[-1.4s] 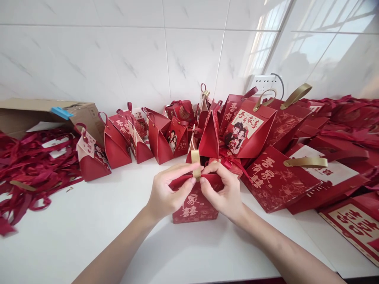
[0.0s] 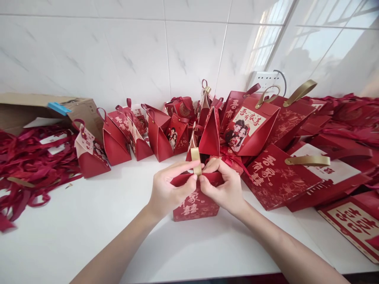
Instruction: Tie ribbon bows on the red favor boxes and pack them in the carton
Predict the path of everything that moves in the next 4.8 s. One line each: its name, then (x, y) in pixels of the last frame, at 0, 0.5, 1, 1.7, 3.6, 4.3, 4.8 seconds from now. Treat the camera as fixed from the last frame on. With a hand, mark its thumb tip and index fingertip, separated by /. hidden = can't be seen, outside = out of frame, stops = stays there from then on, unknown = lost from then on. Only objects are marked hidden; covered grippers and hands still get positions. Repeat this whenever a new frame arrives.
red floral favor box with gold handle: (196, 197) (196, 194) (197, 196) (214, 160) (210, 159) (216, 191) (217, 177)
left hand: (194, 173)/(201, 162) (195, 173)/(201, 161) (191, 175)/(201, 161) (197, 179)/(181, 141) (153, 163)/(194, 151) (196, 230)/(219, 193) (199, 207)/(211, 179)
right hand: (201, 175)/(208, 178) (203, 174)/(209, 178) (205, 174)/(207, 176) (266, 151)/(262, 149) (252, 144)/(241, 145) (241, 145)/(237, 157) (247, 140)/(239, 146)

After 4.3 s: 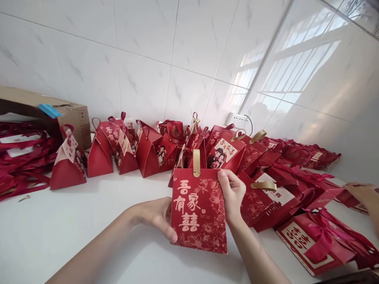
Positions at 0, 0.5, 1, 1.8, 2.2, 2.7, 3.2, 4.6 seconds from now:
red floral favor box with gold handle: (199, 209) (201, 196) (200, 197) (193, 191) (192, 183) (226, 264) outside outside
left hand: (180, 246)/(201, 212) (184, 225)/(195, 199) (186, 224)/(193, 200) (183, 211)/(166, 173) (167, 172)/(172, 175) (198, 198)/(201, 191) (284, 255)/(295, 241) outside/(330, 269)
right hand: (220, 170)/(217, 180) (224, 167)/(218, 171) (215, 170)/(211, 170) (228, 175)/(219, 175) (222, 170)/(218, 174) (250, 193)/(261, 217) (297, 266)/(296, 282) unknown

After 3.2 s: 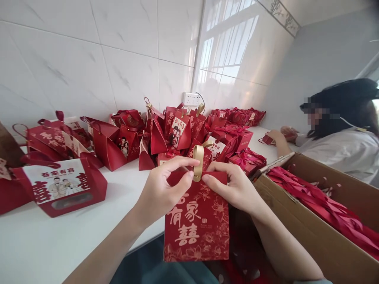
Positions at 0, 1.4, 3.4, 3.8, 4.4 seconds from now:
red floral favor box with gold handle: (196, 215) (255, 185) hidden hidden hidden
red window favor box with white flap: (64, 185) (64, 185) (64, 185) (64, 185) (68, 192)
left hand: (192, 171)/(199, 164) (235, 190)/(220, 172) (204, 218)/(208, 196) (156, 182)/(163, 179) unknown
right hand: (201, 175)/(205, 184) (288, 162)/(282, 173) unknown

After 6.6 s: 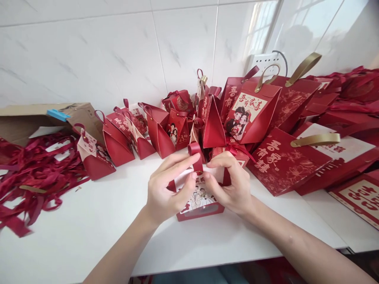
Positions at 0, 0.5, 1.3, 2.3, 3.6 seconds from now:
left hand: (192, 173)/(203, 155) (195, 172)/(204, 155) (196, 172)/(195, 155) (196, 172)/(191, 154) (196, 172)/(191, 159)
right hand: (204, 173)/(208, 171) (207, 169)/(209, 169) (207, 168)/(207, 177) (208, 170)/(208, 179) (208, 173)/(214, 159)

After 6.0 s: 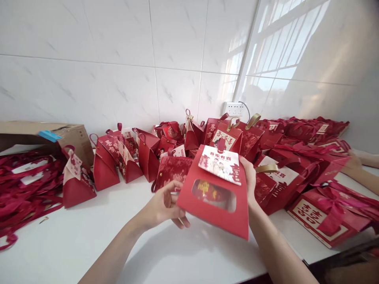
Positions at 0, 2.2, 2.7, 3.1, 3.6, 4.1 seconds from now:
red floral favor box with red handle: (173, 171) (173, 171) (173, 171) (173, 171) (172, 194) (171, 189)

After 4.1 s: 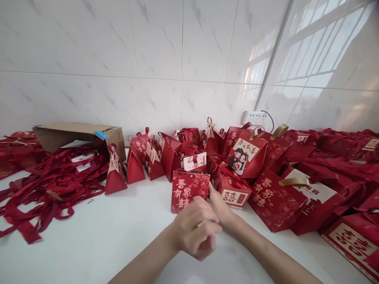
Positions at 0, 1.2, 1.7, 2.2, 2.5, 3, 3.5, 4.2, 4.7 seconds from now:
red floral favor box with red handle: (190, 190) (218, 215) (210, 212) (214, 216) stops
left hand: (211, 232)/(220, 236) (213, 222)/(225, 206) (204, 194)/(202, 191) (210, 202)/(216, 198) (208, 199)/(219, 190) (207, 198)/(218, 188) (207, 198)/(217, 188) (208, 195)/(214, 189) (207, 197)/(207, 194)
right hand: (194, 196)/(198, 185) (228, 193)/(209, 192) (215, 195)/(215, 192) (218, 190)/(219, 194) (214, 198)/(219, 196) (216, 199)/(219, 194) (218, 197)/(219, 197) (219, 196)/(219, 199) (218, 196)/(219, 204)

